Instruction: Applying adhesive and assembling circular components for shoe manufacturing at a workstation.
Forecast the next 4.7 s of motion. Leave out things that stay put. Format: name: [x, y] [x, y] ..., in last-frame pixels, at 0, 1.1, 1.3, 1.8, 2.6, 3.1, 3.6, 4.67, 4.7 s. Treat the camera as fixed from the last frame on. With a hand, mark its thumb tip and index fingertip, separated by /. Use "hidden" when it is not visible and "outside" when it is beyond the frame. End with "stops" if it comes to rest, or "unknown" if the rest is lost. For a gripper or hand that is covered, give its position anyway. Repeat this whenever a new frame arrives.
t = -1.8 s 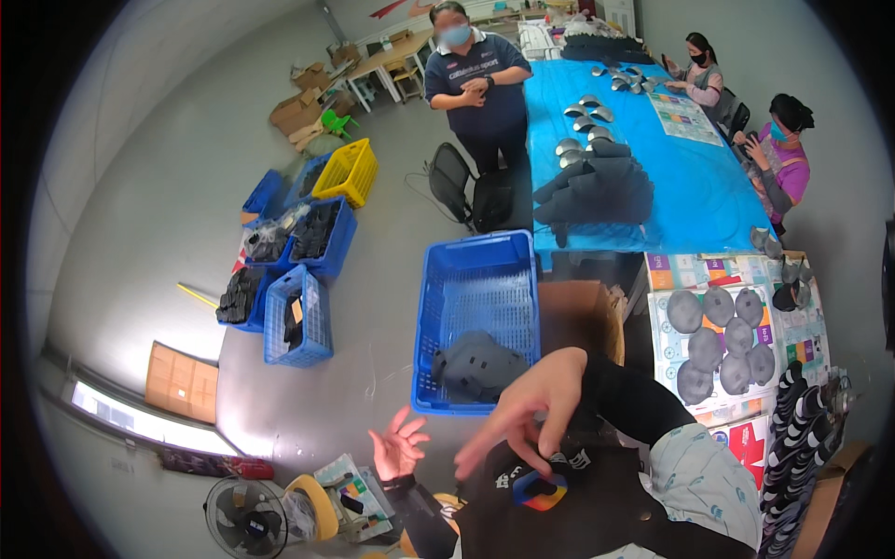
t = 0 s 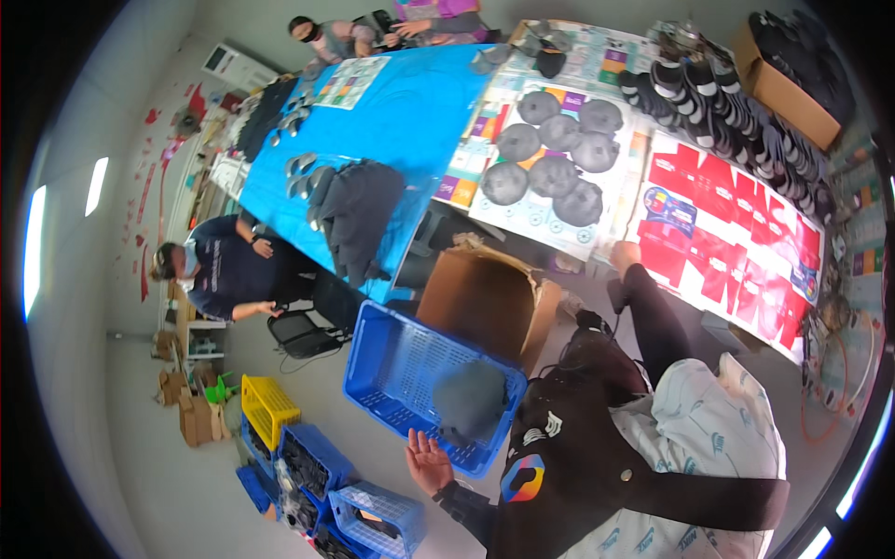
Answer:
printed sheet loaded with gray discs: [554, 165] [554, 165] [554, 165] [545, 171] [454, 104] [420, 129] [398, 128] [390, 143] [390, 143]
printed poster sheet with train pictures: [350, 81] [350, 81] [350, 81] [350, 81] [350, 81] hidden hidden [443, 118] [443, 120]
left hand: [403, 449]/[408, 431] [404, 410]/[412, 394] [407, 414]/[414, 398] [412, 440]/[417, 423] [431, 407]/[439, 394] [343, 364]/[353, 346] [260, 314]/[197, 330] [393, 332]/[371, 313] [398, 346]/[374, 324]
right hand: [616, 260]/[619, 259] [583, 234]/[589, 231] [596, 226]/[601, 222] [569, 244]/[571, 240] [530, 123]/[533, 122] [485, 120]/[480, 114] [450, 112]/[453, 108] [475, 115]/[485, 111] [471, 122]/[482, 117]

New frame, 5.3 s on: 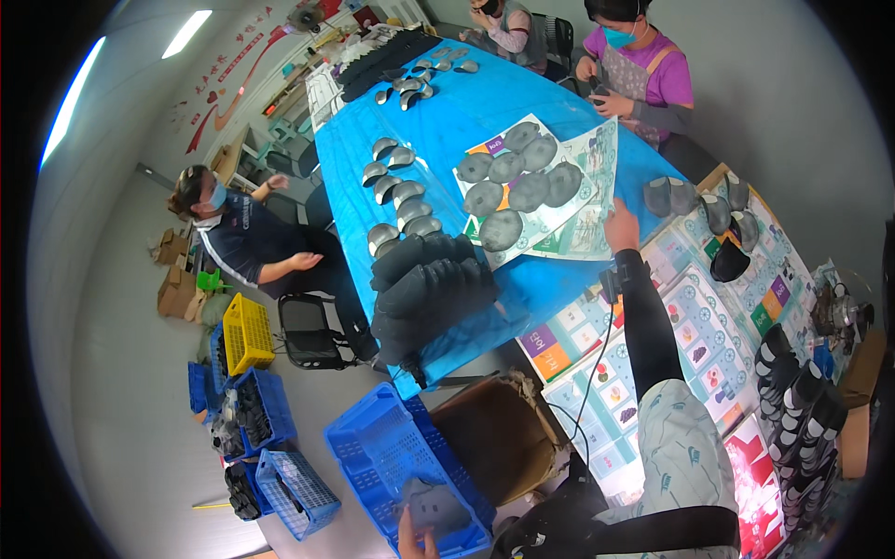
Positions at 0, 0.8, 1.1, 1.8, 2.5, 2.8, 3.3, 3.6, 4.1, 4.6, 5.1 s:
printed sheet loaded with gray discs: [517, 189] [538, 245] [511, 214] [519, 425] stops
printed poster sheet with train pictures: [580, 207] [603, 244] [574, 206] [683, 366] [636, 393] [658, 392] stops
stack of gray fabric discs: [435, 507] [435, 507] [435, 507] [435, 507] [435, 507] [435, 507] [435, 507] [437, 505] [433, 508] [443, 500] [393, 543]
left hand: [426, 533]/[410, 512] outside/[415, 548] outside/[412, 558] outside/[417, 548] outside outside/[426, 555] [415, 545]/[403, 538] [439, 513]/[413, 495] [450, 512]/[435, 500] [448, 507]/[443, 499] [386, 541]/[384, 524]
right hand: [610, 213]/[614, 202] [643, 263]/[646, 250] [615, 220]/[615, 207] [684, 434]/[698, 427] [610, 467]/[625, 477] [617, 473]/[608, 472] [606, 477]/[605, 473] [569, 525]/[571, 517] outside outside outside/[454, 556]

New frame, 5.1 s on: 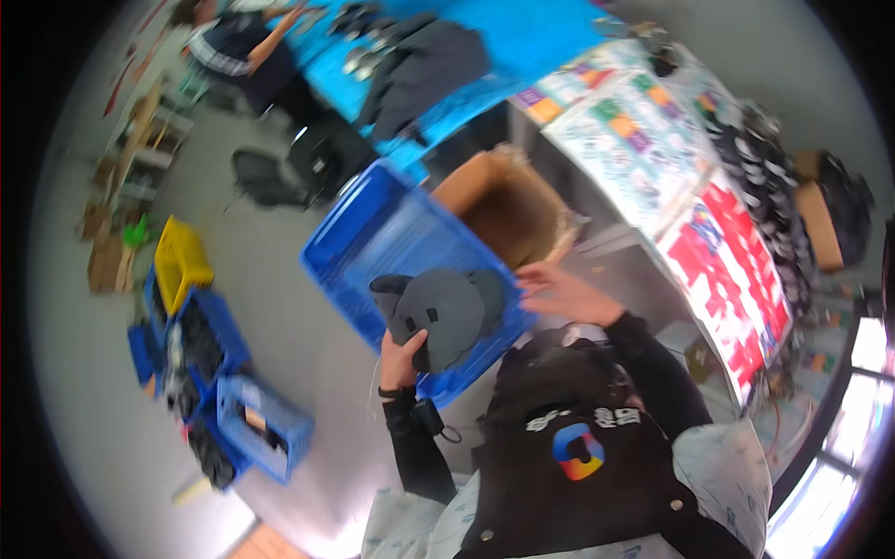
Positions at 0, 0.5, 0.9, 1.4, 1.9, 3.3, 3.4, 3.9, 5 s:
stack of gray fabric discs: [431, 314] [519, 268] [568, 270] [593, 259] [654, 244] [633, 287] [634, 289] [669, 278] [668, 261]
gray fabric disc: hidden [655, 223] [699, 245] [678, 243] stops
gray fabric disc: hidden hidden hidden hidden [674, 257] [694, 279] [692, 277] [707, 276] [707, 276]
gray fabric disc: hidden hidden hidden hidden hidden hidden hidden [689, 287] [726, 316]
left hand: [413, 337]/[402, 315] [526, 277]/[516, 259] [582, 269]/[569, 258] [607, 258]/[598, 246] [673, 250]/[667, 229] [646, 289]/[641, 269] [648, 290]/[643, 270] [684, 277]/[680, 256] [685, 266]/[681, 248]
right hand: [526, 306]/[521, 278] [670, 239]/[667, 235] [704, 258]/[702, 249] [684, 251]/[680, 244] [705, 260]/[699, 243] [711, 282]/[707, 283] [710, 281]/[706, 282] [728, 281]/[716, 276] [732, 325]/[730, 324]

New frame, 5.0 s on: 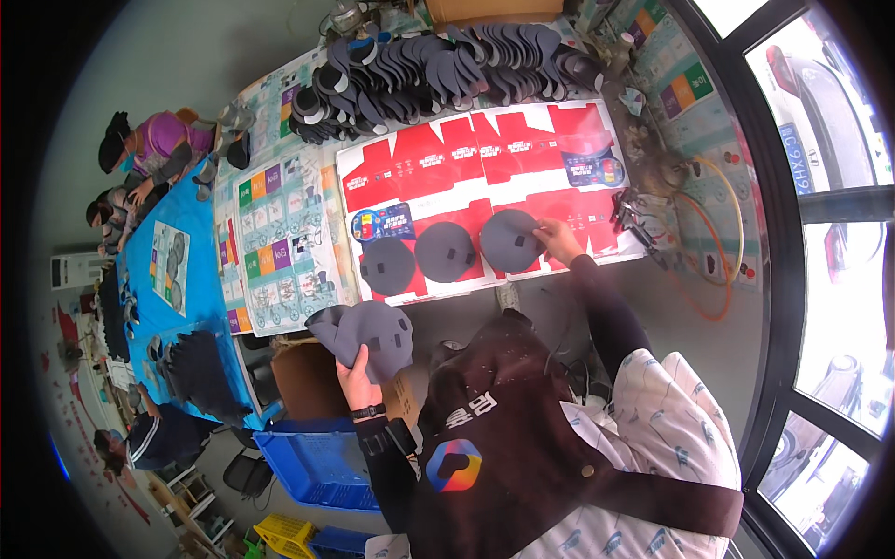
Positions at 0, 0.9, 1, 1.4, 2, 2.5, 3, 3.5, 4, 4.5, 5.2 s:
stack of gray fabric discs: [366, 338] [386, 312] [394, 298] [403, 278] [425, 273] [438, 261] [393, 287] [396, 297] [402, 286] [354, 277] [331, 269]
gray fabric disc: hidden hidden hidden hidden [440, 283] [476, 275] [565, 231] stops
gray fabric disc: hidden hidden hidden hidden hidden hidden hidden hidden hidden [372, 276] [357, 258]
gray fabric disc: hidden [402, 315] [411, 303] [489, 263] hidden hidden hidden hidden hidden hidden hidden
left hand: [364, 346]/[351, 330] [382, 326]/[370, 305] [388, 313]/[377, 291] [402, 290]/[391, 270] [424, 286]/[418, 264] [441, 279]/[437, 256] [390, 298]/[380, 281] [394, 309]/[383, 291] [401, 303]/[387, 283] [352, 290]/[341, 275] [334, 278]/[330, 267]
right hand: [535, 230]/[534, 230] [486, 243]/[491, 230] [458, 273]/[453, 264] [474, 261]/[477, 259] [474, 266]/[459, 260] [499, 255]/[480, 255] [579, 220]/[575, 217] [573, 224]/[571, 225] [553, 215]/[563, 207] [395, 262]/[408, 257] [361, 245]/[379, 239]

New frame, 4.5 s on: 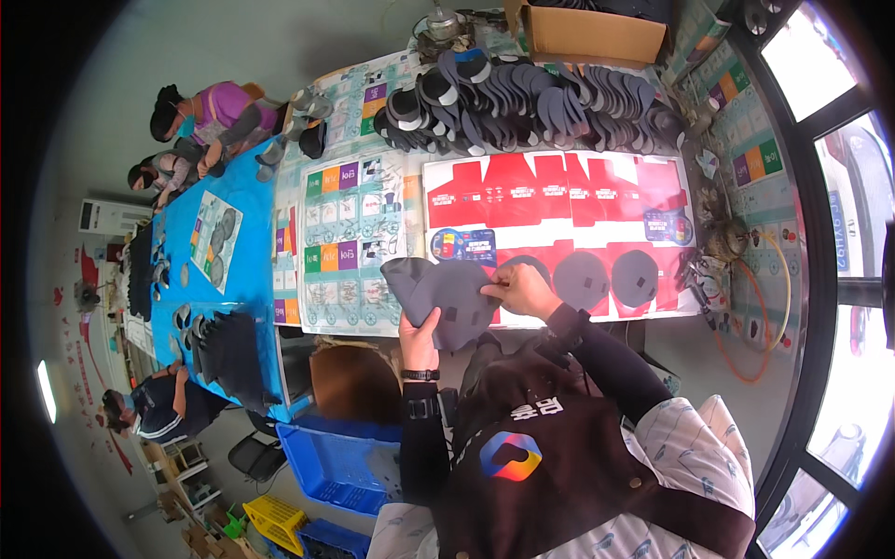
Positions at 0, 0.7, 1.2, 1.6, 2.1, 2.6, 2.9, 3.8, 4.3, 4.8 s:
stack of gray fabric discs: [439, 298] [407, 282] [366, 297] [369, 302] [367, 301] [367, 299] [370, 298] [368, 300] [370, 298] [378, 301]
gray fabric disc: [459, 300] [431, 274] [456, 221] [456, 222] [457, 223] [462, 222] [456, 216] stops
left hand: [436, 310]/[425, 293] [410, 291]/[406, 279] [364, 311]/[355, 299] [368, 316]/[361, 305] [365, 313]/[359, 303] [365, 313]/[357, 302] [368, 312]/[360, 302] [368, 314]/[361, 303] [369, 313]/[363, 302] [378, 315]/[371, 304]
right hand: [486, 291]/[498, 288] [448, 266]/[467, 263] [478, 213]/[482, 213] [474, 214]/[477, 217] [471, 226]/[485, 221] [483, 225]/[495, 222] [476, 225]/[482, 223] [480, 231]/[491, 220] [480, 226]/[486, 220] [475, 226]/[484, 215]

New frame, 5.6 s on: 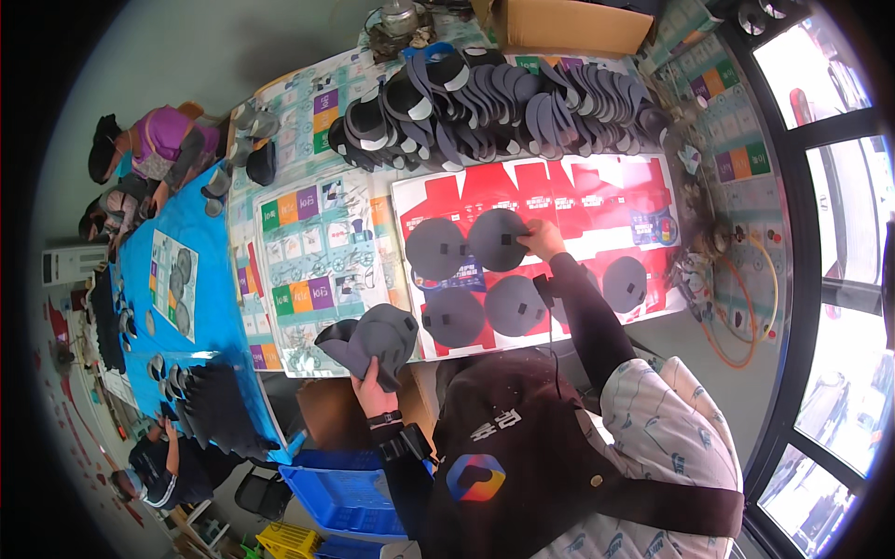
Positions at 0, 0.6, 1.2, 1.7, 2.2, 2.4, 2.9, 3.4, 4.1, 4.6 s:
stack of gray fabric discs: [372, 342] [389, 332] [441, 291] [467, 361] [519, 326] [557, 290] [472, 309] [427, 381] [392, 495] [387, 492]
gray fabric disc: hidden hidden [578, 241] [551, 231] [570, 231] stops
gray fabric disc: hidden hidden hidden hidden [531, 332] [569, 300] [623, 224] [617, 220] [625, 215] [625, 215]
left hand: [374, 361]/[362, 348] [392, 346]/[381, 329] [443, 306]/[433, 290] [467, 371]/[450, 358] [509, 338]/[492, 321] [547, 299]/[530, 283] [472, 321]/[464, 317] [427, 389]/[422, 384] [394, 490]/[396, 493] [473, 388]/[462, 386]
right hand: [520, 239]/[523, 229] [518, 239]/[528, 224] [595, 241]/[589, 240] [566, 227]/[565, 226] [577, 247]/[577, 234] [576, 304]/[566, 298] [631, 229]/[627, 222] [635, 217]/[642, 212] [635, 253]/[632, 248] [536, 405]/[534, 401]

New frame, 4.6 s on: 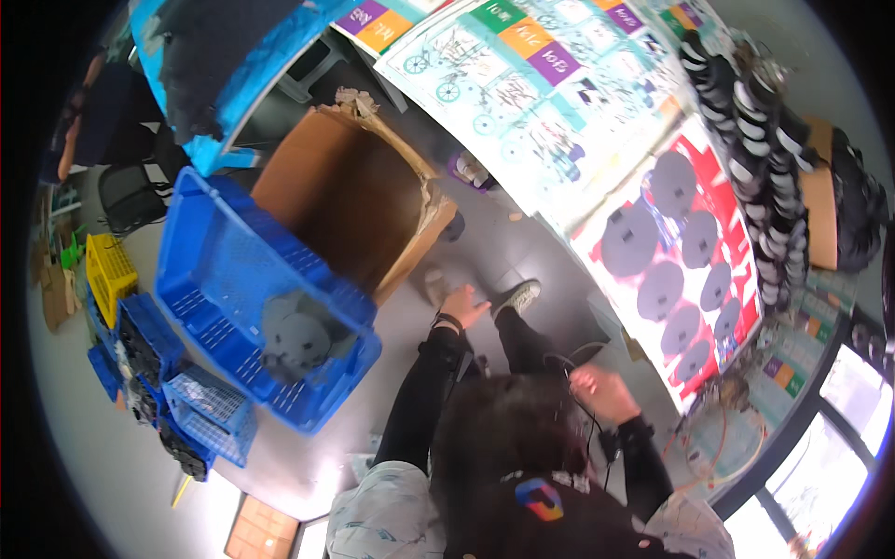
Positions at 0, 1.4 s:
left hand: [488, 303]/[471, 289] [470, 319]/[454, 308]
right hand: [579, 385]/[578, 379] [600, 364]/[606, 371]

